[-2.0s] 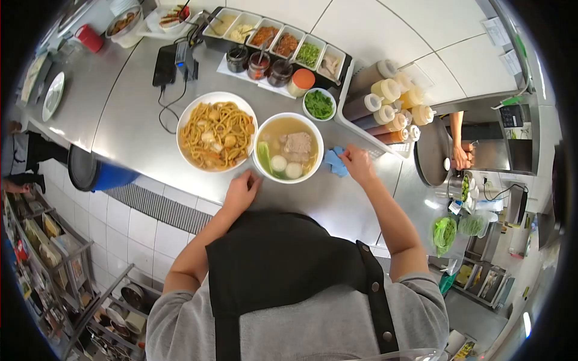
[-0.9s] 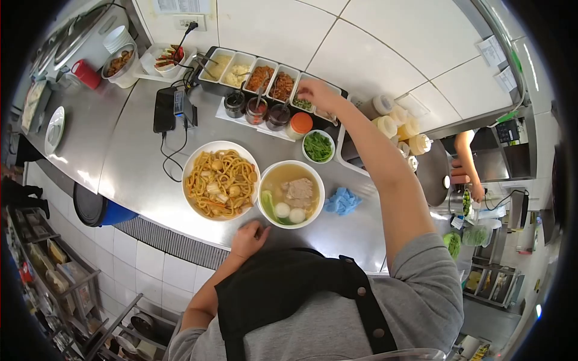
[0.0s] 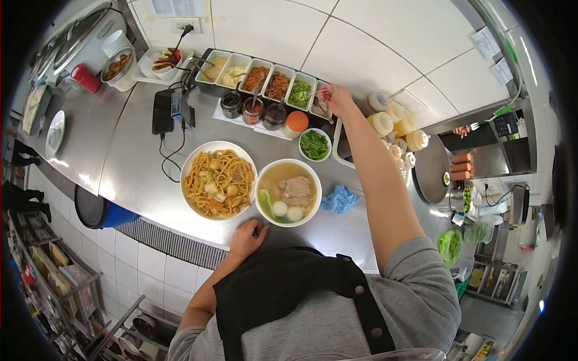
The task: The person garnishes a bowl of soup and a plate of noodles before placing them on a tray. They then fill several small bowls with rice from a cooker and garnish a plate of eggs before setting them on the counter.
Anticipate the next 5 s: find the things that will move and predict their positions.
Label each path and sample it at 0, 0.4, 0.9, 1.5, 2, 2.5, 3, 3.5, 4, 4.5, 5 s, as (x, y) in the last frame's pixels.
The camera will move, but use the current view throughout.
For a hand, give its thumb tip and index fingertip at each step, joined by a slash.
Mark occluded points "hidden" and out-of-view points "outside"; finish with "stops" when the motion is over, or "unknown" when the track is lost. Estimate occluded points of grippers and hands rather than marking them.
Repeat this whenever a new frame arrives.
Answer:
metal tongs: (204, 61) (204, 61) (204, 61) (204, 61) (184, 67) (223, 64) (221, 63) (223, 55) (286, 18) (307, 184) (272, 109)
small metal spoon: (315, 93) (322, 94) (292, 190) (311, 91) hidden hidden hidden hidden hidden hidden hidden
right hand: (328, 84)/(322, 87) (341, 85)/(334, 88) (307, 198)/(301, 192) (312, 85)/(315, 88) (182, 69)/(179, 62) (227, 66)/(225, 63) (224, 56)/(221, 54) (228, 52)/(229, 50) (298, 29)/(299, 27) (314, 198)/(316, 189) (275, 125)/(281, 110)

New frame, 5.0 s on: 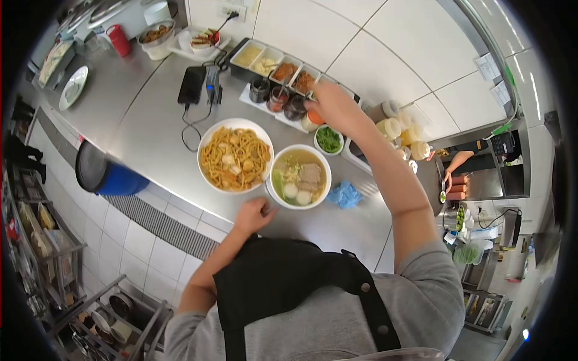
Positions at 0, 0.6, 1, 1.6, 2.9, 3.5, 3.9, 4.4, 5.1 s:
white bowl of soup: (299, 177) (299, 177) (298, 177) (303, 182) (437, 199) (433, 192) stops
metal tongs: (303, 95) (245, 61) (253, 55) stops
left hand: (276, 210)/(264, 211) (269, 206)/(263, 206) (266, 187)/(269, 189) (277, 187)/(280, 185) (435, 188)/(434, 194) (431, 182)/(425, 184) (405, 223)/(403, 232) (209, 198)/(197, 194) (207, 170)/(205, 159)
right hand: (308, 104)/(313, 94) (251, 60)/(248, 47) (343, 162)/(333, 161) (334, 168)/(322, 172) (450, 202)/(448, 196) (445, 195)/(440, 191) (464, 184)/(467, 180) (488, 95)/(501, 83) (483, 87)/(498, 79)

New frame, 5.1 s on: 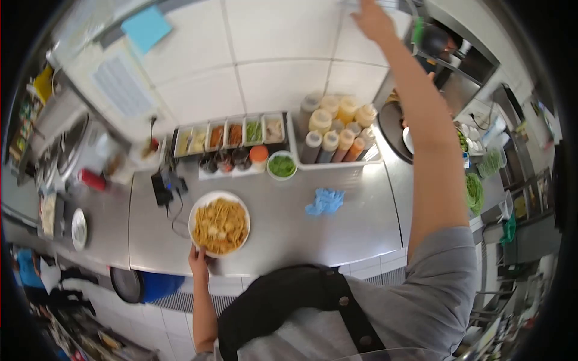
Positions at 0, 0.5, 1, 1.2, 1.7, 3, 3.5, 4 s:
white plate of noodles: (219, 224) (235, 213) stops
metal tongs: hidden (165, 146) (180, 142) (179, 137) (158, 129) (236, 202) (89, 153) (103, 162)
left hand: (203, 246)/(199, 239) (192, 234)/(192, 230) (187, 245)/(191, 250) (187, 244)/(192, 250) (161, 249)/(171, 253) (141, 235)/(141, 239) (139, 235)/(138, 240) (136, 235)/(136, 241)
right hand: (357, 15)/outside (191, 123)/(180, 114) (190, 148)/(192, 142) (189, 136)/(190, 133) (171, 124)/(175, 123) (240, 205)/(245, 202) (101, 152)/(102, 144) (108, 156)/(110, 154)

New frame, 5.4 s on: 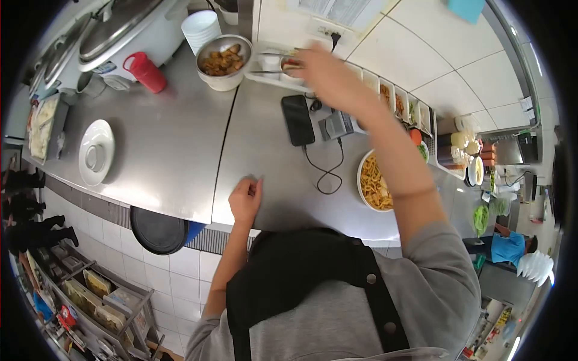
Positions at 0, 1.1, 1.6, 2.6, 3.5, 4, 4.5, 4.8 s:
metal tongs: (271, 63) (406, 104) (413, 116) hidden hidden hidden hidden hidden
metal condiment spoon: hidden hidden hidden (396, 110) (413, 105) (394, 175) (412, 100) (404, 101)
left hand: (260, 180)/(254, 188) (269, 179)/(264, 192) (286, 187)/(281, 200) stops
right hand: (294, 77)/(297, 64) (414, 102)/(413, 99) (415, 104)/(414, 102) (401, 115)/(406, 109) (414, 114)/(422, 108) (407, 175)/(406, 172) (423, 107)/(421, 105) (415, 95)/(416, 92)

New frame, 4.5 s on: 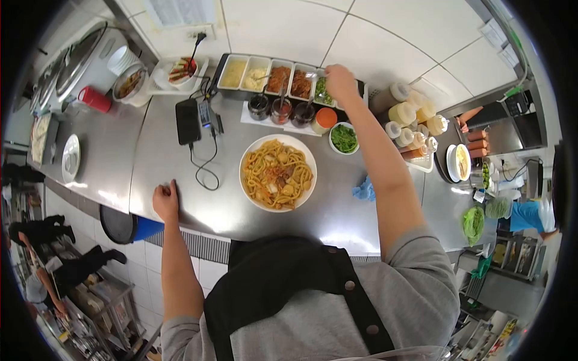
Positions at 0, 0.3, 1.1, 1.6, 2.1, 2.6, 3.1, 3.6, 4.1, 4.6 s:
white plate of noodles: (278, 173) (278, 173) (278, 173) (278, 173) (278, 173) (278, 173) (278, 172) (337, 209) (424, 203) (445, 160)
small metal spoon: hidden hidden (328, 82) (337, 85) (293, 165) (340, 101) hidden hidden hidden hidden
metal condiment spoon: (316, 73) (305, 77) (304, 83) (304, 83) (304, 83) (304, 83) hidden hidden hidden hidden
left hand: (173, 181)/(167, 195) (173, 181)/(167, 195) (172, 181)/(167, 195) (172, 182)/(167, 195) (164, 182)/(167, 194) (254, 209)/(258, 209) (262, 204)/(270, 201) (324, 240)/(325, 234) (420, 218)/(420, 215) (449, 181)/(448, 180)
right hand: (328, 78)/(327, 75) (312, 65)/(314, 61) (334, 80)/(333, 80) (351, 82)/(347, 83) (310, 170)/(306, 164) (353, 119)/(351, 112) (344, 119)/(342, 110) (428, 222)/(432, 214) (438, 232)/(444, 227) unknown

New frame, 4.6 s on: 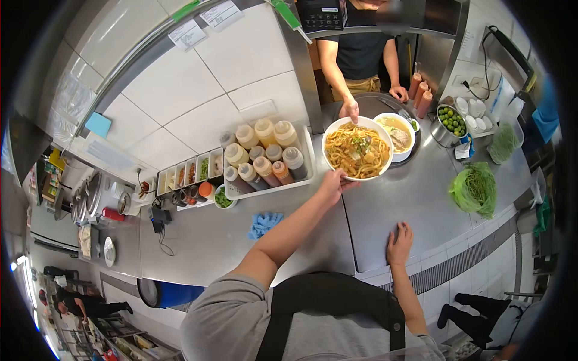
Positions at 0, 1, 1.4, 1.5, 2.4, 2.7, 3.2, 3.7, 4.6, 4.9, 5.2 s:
white plate of noodles: (358, 149) (356, 101) stops
blue cloth: (265, 225) (265, 225) (265, 225) (265, 225) (265, 225) (265, 225) (271, 222) (266, 210) (261, 208) stops
left hand: (344, 173)/(351, 172) (259, 220)/(253, 220) (170, 56)/(178, 52) (175, 48)/(183, 46) (174, 53)/(194, 42) (255, 121)/(264, 134) (269, 222)/(263, 220) (262, 210)/(259, 208) (275, 300)/(274, 292) (262, 303)/(261, 303) (299, 307)/(298, 305)

